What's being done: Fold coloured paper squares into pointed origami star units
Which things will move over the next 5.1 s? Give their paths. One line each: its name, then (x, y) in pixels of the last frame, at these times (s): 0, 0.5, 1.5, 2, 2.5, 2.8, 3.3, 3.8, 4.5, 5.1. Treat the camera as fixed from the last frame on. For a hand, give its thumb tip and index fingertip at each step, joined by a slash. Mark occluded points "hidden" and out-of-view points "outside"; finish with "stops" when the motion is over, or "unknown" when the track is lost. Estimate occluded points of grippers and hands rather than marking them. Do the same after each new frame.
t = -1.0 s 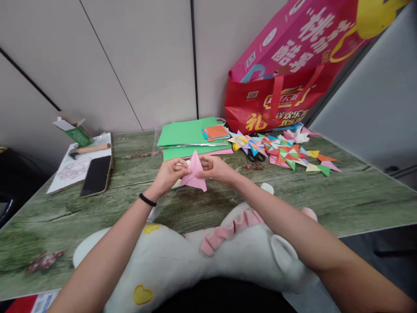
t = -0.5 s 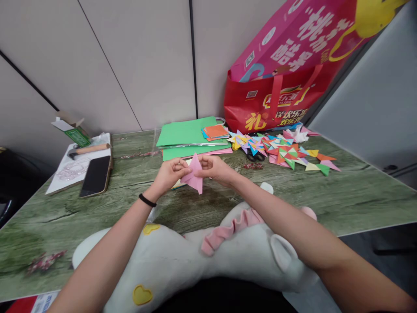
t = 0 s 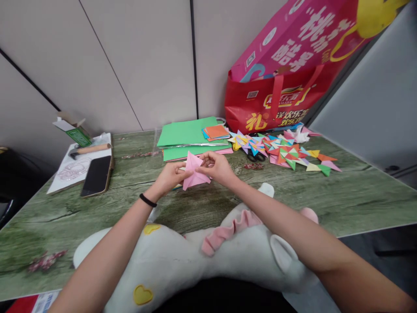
pink folded origami unit: (194, 172) (192, 173) (190, 176) (190, 184) (192, 178) stops
left hand: (195, 173)/(195, 170) (195, 173)/(193, 177) (196, 173)/(194, 176) (197, 178)/(183, 183) (197, 173)/(194, 176) (191, 167)/(193, 166) stops
right hand: (195, 170)/(200, 161) (194, 169)/(195, 162) (194, 172)/(196, 169) (194, 167)/(197, 165) (195, 171)/(200, 164) (197, 168)/(197, 164) (195, 170)/(195, 165) (195, 170)/(193, 168) (193, 171)/(193, 170) (195, 173)/(195, 165)

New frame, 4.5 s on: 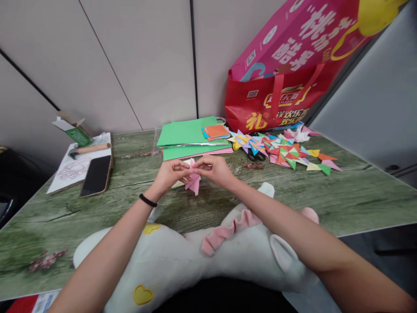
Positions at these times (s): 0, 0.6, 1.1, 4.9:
pink folded origami unit: (193, 178) (191, 178) (192, 189) (182, 176)
left hand: (196, 172)/(191, 170) (194, 171)/(191, 168) (199, 179)/(183, 187) (190, 167)/(191, 169)

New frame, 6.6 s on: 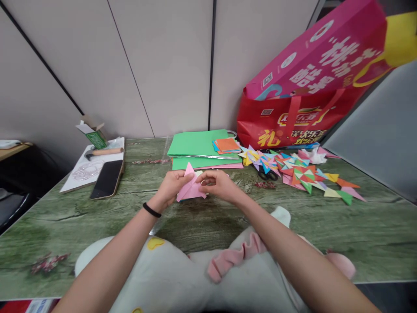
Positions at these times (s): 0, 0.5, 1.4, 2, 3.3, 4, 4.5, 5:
left hand: (197, 175)/(195, 182) (197, 175)/(195, 182) (198, 178)/(197, 177) (196, 179)/(194, 175) (201, 179)/(205, 180) (202, 179)/(201, 179) (203, 180)/(199, 183) (203, 179)/(199, 188)
right hand: (200, 190)/(197, 185) (196, 194)/(196, 180) (201, 178)/(200, 182) (209, 184)/(194, 178) (203, 179)/(203, 176) (203, 171)/(202, 172) (202, 174)/(201, 179) (202, 172)/(202, 182)

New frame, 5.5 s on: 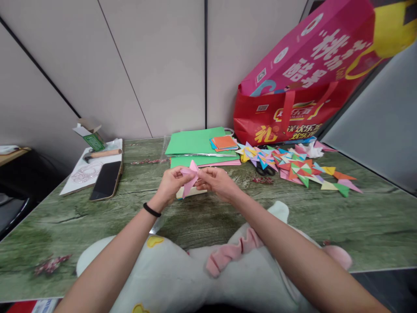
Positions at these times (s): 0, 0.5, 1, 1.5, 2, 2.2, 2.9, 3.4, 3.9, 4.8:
pink folded origami unit: (191, 177) (191, 176) (194, 178) (192, 178) (194, 176) (194, 176) (199, 172) (199, 173) (200, 172) (204, 176)
left hand: (196, 176)/(193, 173) (193, 173)/(191, 173) (196, 175)/(194, 173) (196, 176)/(195, 175) (195, 174)/(192, 168) (195, 173)/(191, 171) (198, 177)/(195, 170) (199, 178)/(197, 168) (198, 177)/(194, 163) (199, 179)/(198, 176)
right hand: (196, 173)/(197, 177) (196, 175)/(195, 174) (199, 175)/(201, 178) (199, 168)/(199, 176) (198, 174)/(201, 177) (197, 176)/(201, 177) (200, 178)/(203, 177) (199, 179)/(202, 178) (198, 178)/(197, 176) (197, 184)/(199, 182)

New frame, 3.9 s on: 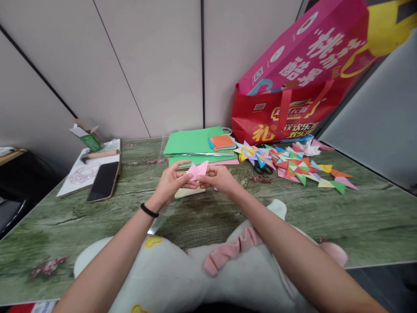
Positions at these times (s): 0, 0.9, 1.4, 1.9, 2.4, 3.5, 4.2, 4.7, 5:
pink folded origami unit: (197, 171) (201, 175) (197, 169) (194, 171) (195, 173) (193, 176) stops
left hand: (195, 176)/(191, 163) (197, 179)/(196, 176) (194, 173)/(191, 169) (197, 178)/(196, 179) (198, 179)/(195, 174) (196, 177)/(193, 178) stops

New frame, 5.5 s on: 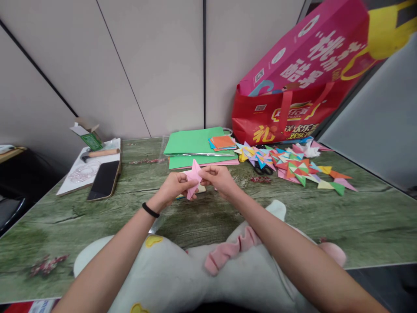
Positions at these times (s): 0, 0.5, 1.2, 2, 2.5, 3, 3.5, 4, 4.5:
pink folded origami unit: (194, 177) (194, 171) (217, 168) (220, 176) (219, 175) (217, 183) stops
pale yellow paper square: (199, 187) (199, 187) (199, 187) (191, 182) (190, 181) (192, 169) (198, 158) (194, 165) (197, 171)
left hand: (200, 182)/(196, 186) (201, 184)/(191, 187) (194, 193)/(190, 182) (188, 195)/(187, 191) (185, 189)/(189, 190) (186, 174)/(190, 176) (196, 178)/(180, 152) (195, 175)/(185, 153) (193, 173)/(192, 162)
right hand: (198, 173)/(200, 173) (197, 174)/(197, 169) (220, 170)/(219, 163) (225, 180)/(224, 173) (222, 173)/(222, 166) (202, 183)/(200, 173) (203, 170)/(203, 169) (201, 173)/(202, 172) (202, 173)/(202, 159)

